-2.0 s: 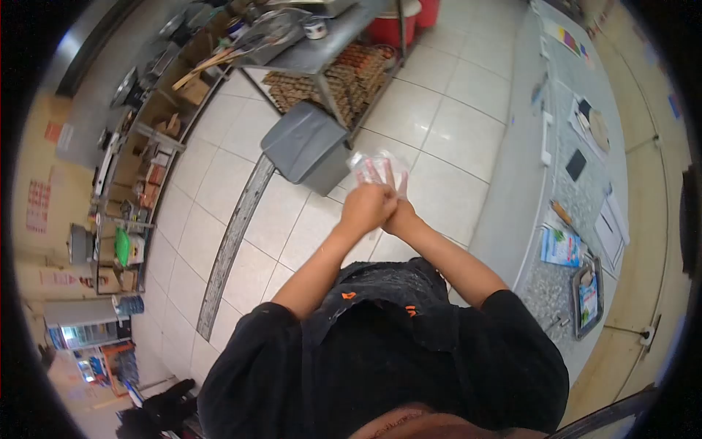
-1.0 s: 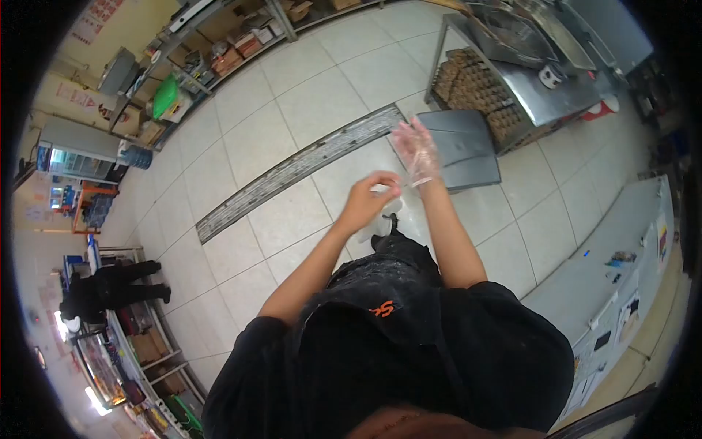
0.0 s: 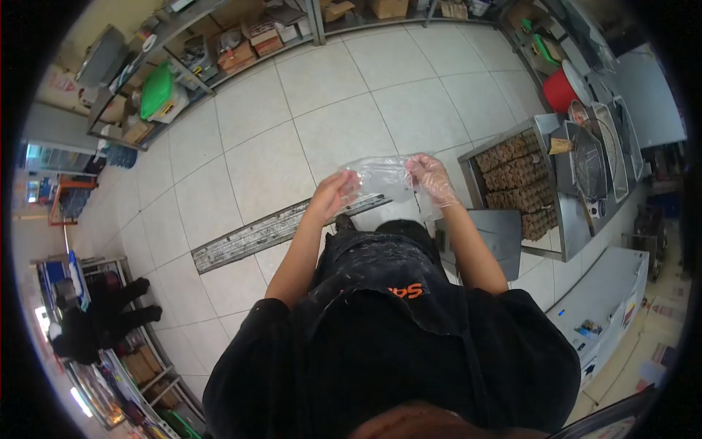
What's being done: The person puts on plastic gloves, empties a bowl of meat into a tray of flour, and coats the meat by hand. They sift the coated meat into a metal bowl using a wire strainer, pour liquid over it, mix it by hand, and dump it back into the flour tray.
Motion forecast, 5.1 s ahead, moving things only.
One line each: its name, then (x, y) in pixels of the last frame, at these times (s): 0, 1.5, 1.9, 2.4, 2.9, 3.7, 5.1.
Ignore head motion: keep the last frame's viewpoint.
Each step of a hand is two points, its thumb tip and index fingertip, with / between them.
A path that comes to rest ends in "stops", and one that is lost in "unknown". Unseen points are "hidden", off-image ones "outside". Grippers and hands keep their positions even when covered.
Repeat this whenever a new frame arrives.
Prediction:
small steel bowl: (578, 114) (578, 114) (578, 114) (578, 114) (578, 114) (578, 114) (591, 108)
pile of raw meat pieces: hidden (580, 121) (580, 121) (580, 121) (580, 121) (580, 121) (597, 102)
left hand: (345, 170)/(356, 174) outside outside/(480, 1) outside/(566, 4) outside (599, 27)/(601, 40) (604, 72)/(610, 83)
right hand: (410, 162)/(413, 167) (449, 0)/outside outside (553, 3)/(557, 0) (572, 7)/(575, 5) (582, 48)/(579, 49) (605, 76)/(610, 87)

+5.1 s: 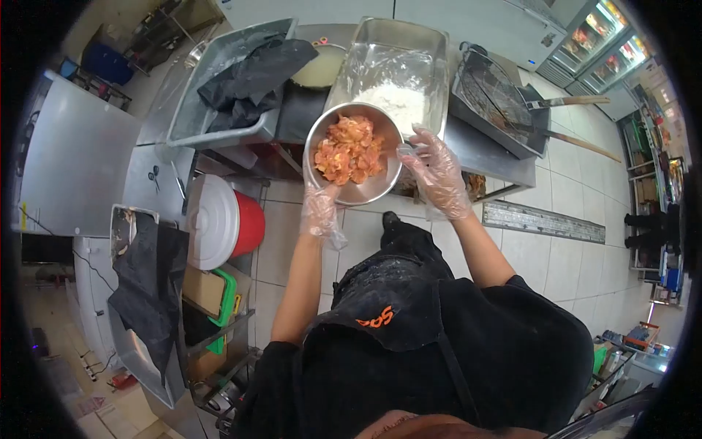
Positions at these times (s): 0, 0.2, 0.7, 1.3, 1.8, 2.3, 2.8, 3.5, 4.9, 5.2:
small steel bowl: (354, 154) (370, 124) (379, 92) (379, 73) (379, 72) (358, 74) (210, 114) (157, 190) (170, 144) (170, 144)
pile of raw meat pieces: (349, 150) (360, 115) (368, 94) (379, 114) (379, 114) (379, 114) (379, 114) (379, 114) (388, 114) (386, 112)
left hand: (346, 180)/(319, 154) (357, 130)/(337, 98) (364, 70)/(391, 46) (355, 65)/(375, 37) (356, 72)/(368, 41) (336, 76)/(320, 50) (205, 135)/(187, 142) (160, 208)/(162, 209) (380, 103)/(378, 92) (381, 118)/(369, 87)
right hand: (405, 165)/(410, 137) (375, 129)/(387, 80) (387, 85)/(378, 67) (397, 80)/(394, 70) (392, 110)/(393, 108) (390, 78)/(388, 72) (385, 67)/(385, 76) (379, 68)/(382, 70) (405, 113)/(404, 108) (402, 127)/(412, 117)

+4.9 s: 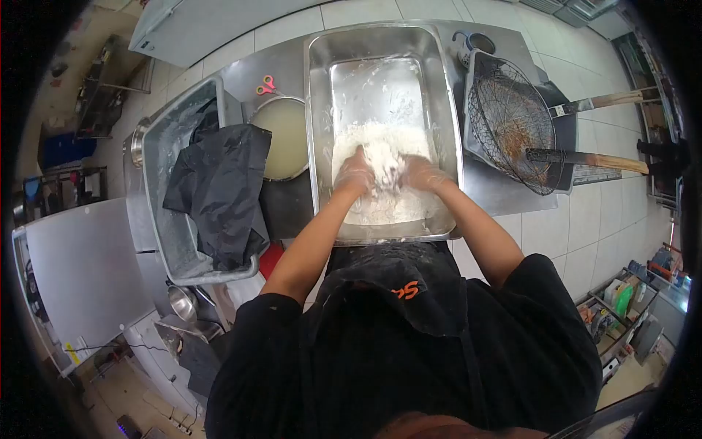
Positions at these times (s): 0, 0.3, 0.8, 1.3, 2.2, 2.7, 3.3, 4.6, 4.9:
pile of raw meat pieces: (384, 173) (380, 173) (387, 182) (380, 177) (386, 175) (382, 195) (383, 183) (384, 165) (385, 180)
left hand: (372, 171)/(364, 149) (379, 197)/(352, 153) (372, 210)/(359, 197) (359, 201)/(357, 190) (370, 164)/(359, 137) (385, 196)/(370, 181) (370, 176)/(361, 149) (369, 200)/(370, 173) (375, 204)/(364, 203)
right hand: (405, 177)/(402, 161) (406, 198)/(414, 172) (416, 203)/(420, 195) (400, 183)/(404, 152) (404, 146)/(407, 119) (395, 177)/(398, 161) (407, 166)/(412, 144) (389, 203)/(396, 169) (399, 197)/(410, 175)

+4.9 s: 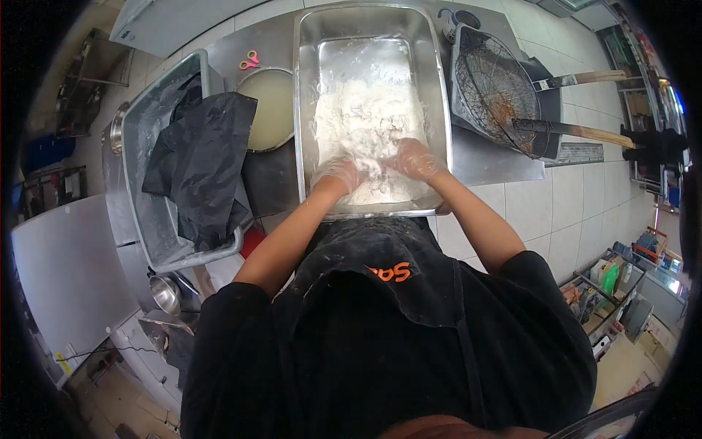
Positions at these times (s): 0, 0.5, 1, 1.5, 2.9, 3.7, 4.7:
left hand: (365, 170)/(352, 171) (352, 180)/(349, 157) (363, 155)/(356, 158) (367, 148)/(363, 138) (370, 175)/(355, 155) (366, 185)/(353, 168) (360, 162)/(355, 143)
right hand: (389, 163)/(398, 142) (387, 178)/(389, 155) (386, 147)/(393, 145) (382, 148)/(384, 130) (387, 177)/(382, 159) (390, 187)/(396, 175) (392, 153)/(384, 132)

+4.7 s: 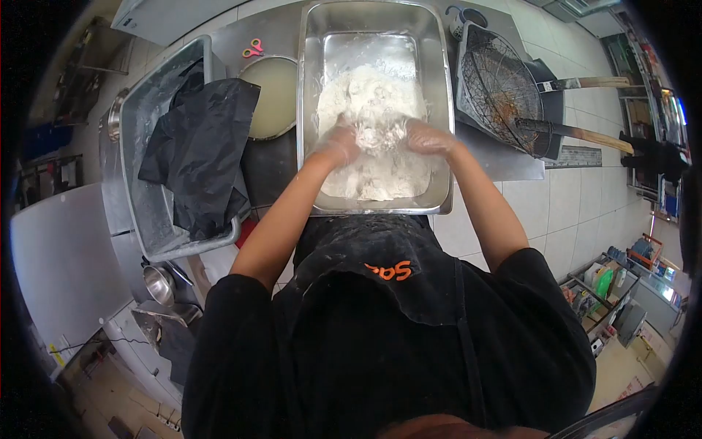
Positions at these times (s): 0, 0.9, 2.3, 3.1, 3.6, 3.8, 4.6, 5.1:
pile of raw meat pieces: (378, 136) (378, 146) (371, 150) (398, 139) (400, 134) (383, 134) (394, 146) (396, 139)
left hand: (362, 154)/(357, 135) (357, 166)/(356, 148) (375, 179)/(354, 179) (395, 162)/(383, 147) (389, 158)/(381, 128) (370, 135)/(367, 105) (382, 182)/(371, 158) (396, 158)/(380, 156)
right hand: (395, 146)/(388, 125) (388, 98)/(385, 88) (389, 163)/(393, 162) (419, 172)/(425, 158) (417, 128)/(408, 118) (394, 113)/(390, 106) (411, 168)/(400, 133) (408, 152)/(416, 136)

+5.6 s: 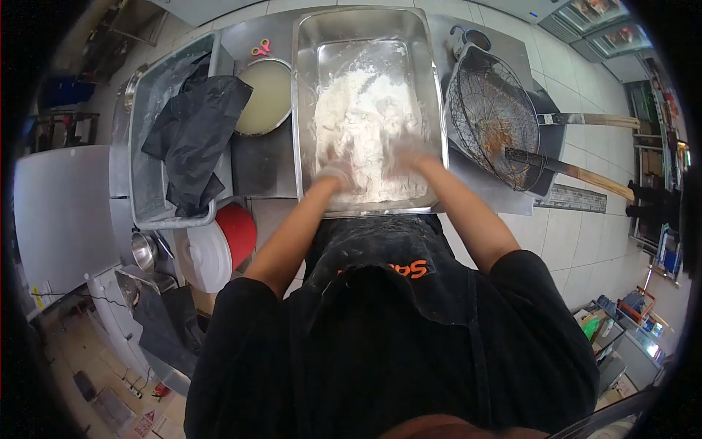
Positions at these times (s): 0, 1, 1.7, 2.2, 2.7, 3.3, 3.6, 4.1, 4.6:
pile of raw meat pieces: (367, 145) (378, 156) (370, 159) (371, 162) (369, 168) (370, 140) (366, 131) (373, 136) (367, 145)
left hand: (359, 184)/(349, 144) (369, 157)/(350, 154) (351, 173)/(351, 161) (359, 162)/(365, 166) (352, 172)/(351, 177) (361, 164)/(348, 143) (355, 150)/(343, 136) (350, 137)/(345, 133) (370, 163)/(367, 153)
right hand: (392, 158)/(395, 143) (386, 116)/(393, 114) (382, 173)/(387, 155) (376, 161)/(375, 175) (390, 173)/(389, 178) (398, 153)/(399, 137) (381, 140)/(383, 137) (382, 96)/(385, 98) (380, 147)/(374, 131)

